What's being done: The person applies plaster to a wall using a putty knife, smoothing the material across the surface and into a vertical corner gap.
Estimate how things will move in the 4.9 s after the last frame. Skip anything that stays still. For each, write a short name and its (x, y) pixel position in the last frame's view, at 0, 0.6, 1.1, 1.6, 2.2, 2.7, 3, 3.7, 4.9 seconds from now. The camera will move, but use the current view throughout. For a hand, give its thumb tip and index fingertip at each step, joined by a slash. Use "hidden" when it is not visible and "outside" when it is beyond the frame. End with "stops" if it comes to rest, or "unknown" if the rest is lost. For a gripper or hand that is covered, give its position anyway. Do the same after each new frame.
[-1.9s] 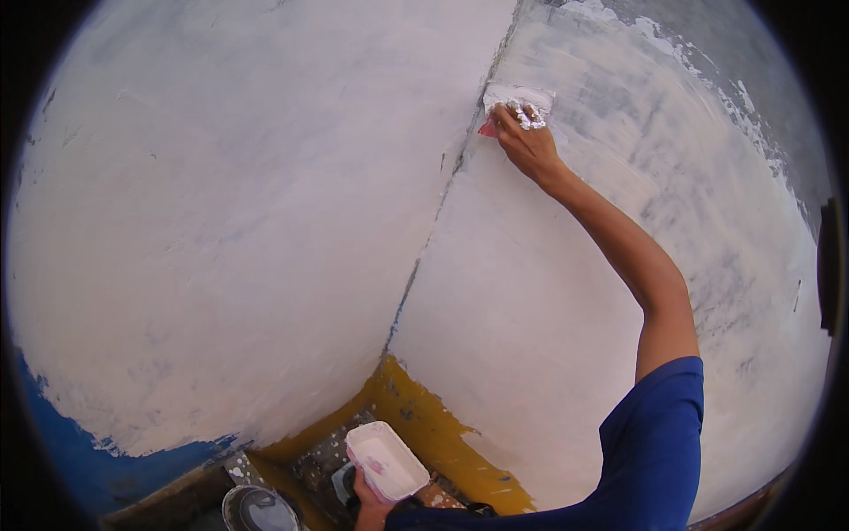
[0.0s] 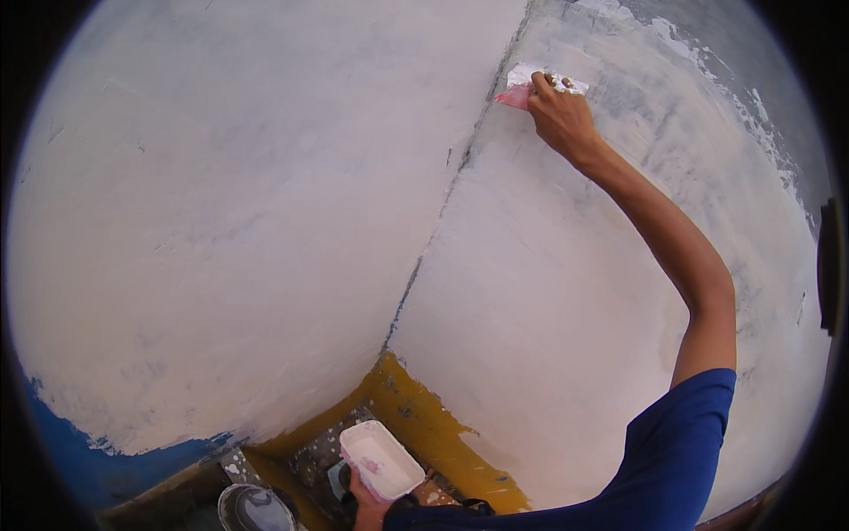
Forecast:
red plastic putty knife: (541, 90) (583, 76) (588, 19) (554, 110) (553, 59) (558, 76) (597, 1) (575, 54) (584, 59)
right hand: (544, 108)/(544, 105) (590, 94)/(584, 87) (599, 38)/(587, 31) (547, 129)/(548, 122) (557, 76)/(555, 68) (555, 90)/(556, 88) (603, 20)/(589, 7) (578, 64)/(569, 56) (593, 76)/(580, 62)

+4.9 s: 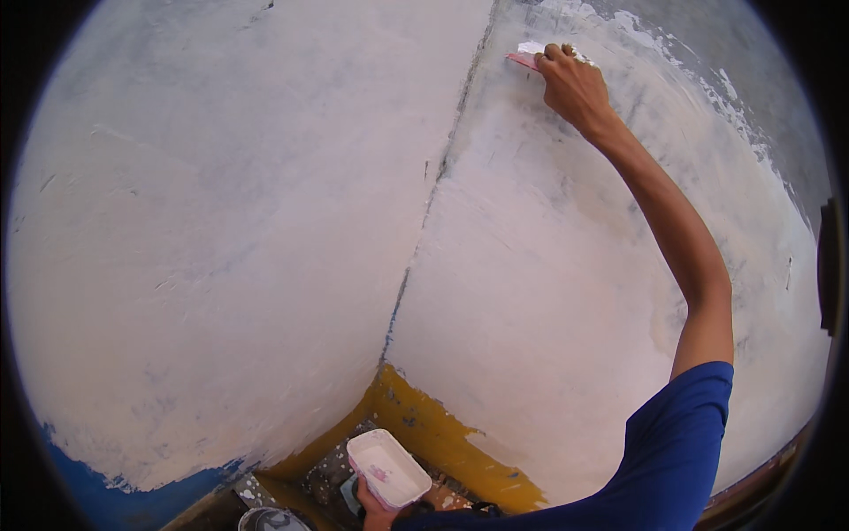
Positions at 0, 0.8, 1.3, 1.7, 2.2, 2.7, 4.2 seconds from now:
red plastic putty knife: (548, 58) (614, 50) (522, 113) (489, 154) (621, 97) (635, 30) (499, 113)
left hand: (358, 473)/(379, 455) (357, 473)/(379, 457) (361, 471)/(383, 455) (368, 470)/(389, 455) (367, 467)/(402, 447) (374, 462)/(396, 454) (367, 470)/(392, 458)
right hand: (558, 74)/(544, 62) (612, 67)/(604, 51) (528, 133)/(518, 125) (491, 168)/(488, 162) (624, 120)/(615, 98) (634, 46)/(628, 43) (513, 127)/(494, 121)

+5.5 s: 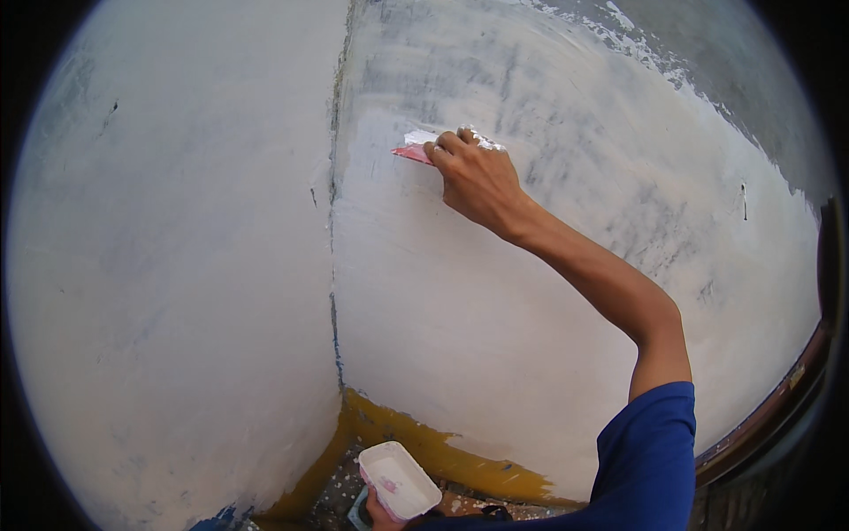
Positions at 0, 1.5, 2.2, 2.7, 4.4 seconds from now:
red plastic putty knife: (443, 147) (417, 431) (412, 428) (390, 450) (416, 417)
rectangular plastic plaster tub: hidden (377, 463) (388, 446) (378, 454) (378, 479)
right hand: (454, 167)/(441, 157) (419, 441)/(419, 435) (424, 437)/(416, 426) (410, 454)/(398, 445) (431, 408)/(412, 402)

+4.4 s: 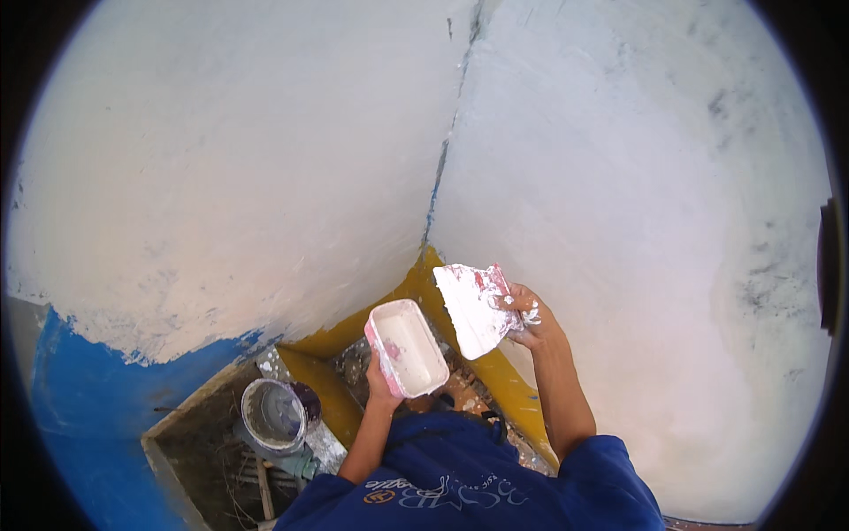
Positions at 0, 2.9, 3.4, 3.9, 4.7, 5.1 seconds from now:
red plastic putty knife: (476, 307) hidden hidden hidden outside outside

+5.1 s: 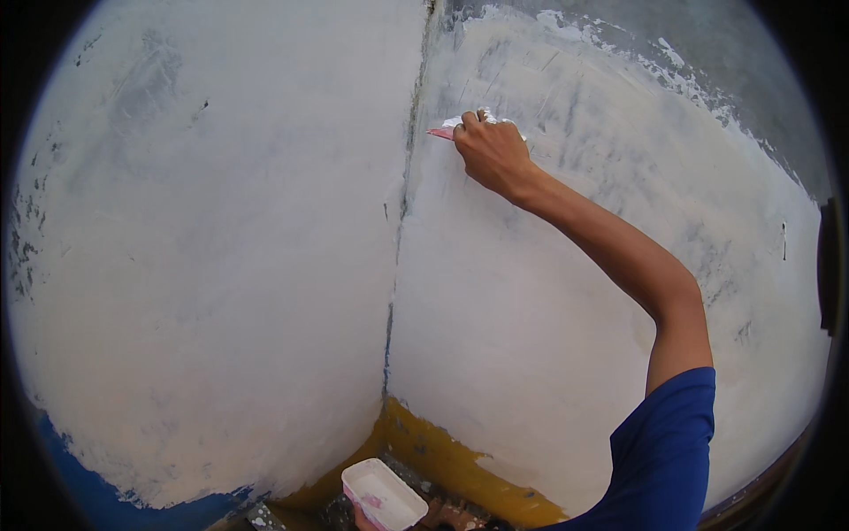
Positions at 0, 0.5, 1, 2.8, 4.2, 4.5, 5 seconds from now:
red plastic putty knife: (471, 127) (522, 117) (484, 88) (461, 24) (451, 97) (436, 112) (442, 125)
right hand: (483, 139)/(478, 133) (528, 132)/(521, 120) (488, 103)/(488, 99) (466, 33)/(460, 32) (456, 116)/(444, 109) (449, 122)/(437, 119) (445, 139)/(439, 139)

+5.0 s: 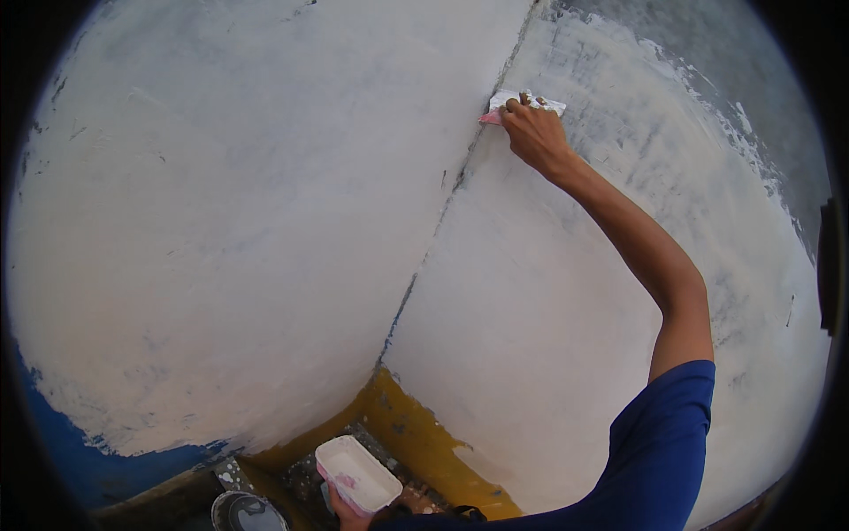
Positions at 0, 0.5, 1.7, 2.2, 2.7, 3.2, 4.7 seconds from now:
red plastic putty knife: (520, 109) (520, 178) (554, 175) (552, 175) (567, 73) (553, 46) (531, 40)
right hand: (521, 124)/(513, 121) (517, 197)/(515, 187) (556, 193)/(537, 171) (544, 190)/(542, 181) (565, 84)/(555, 73) (554, 59)/(542, 51) (540, 43)/(538, 45)

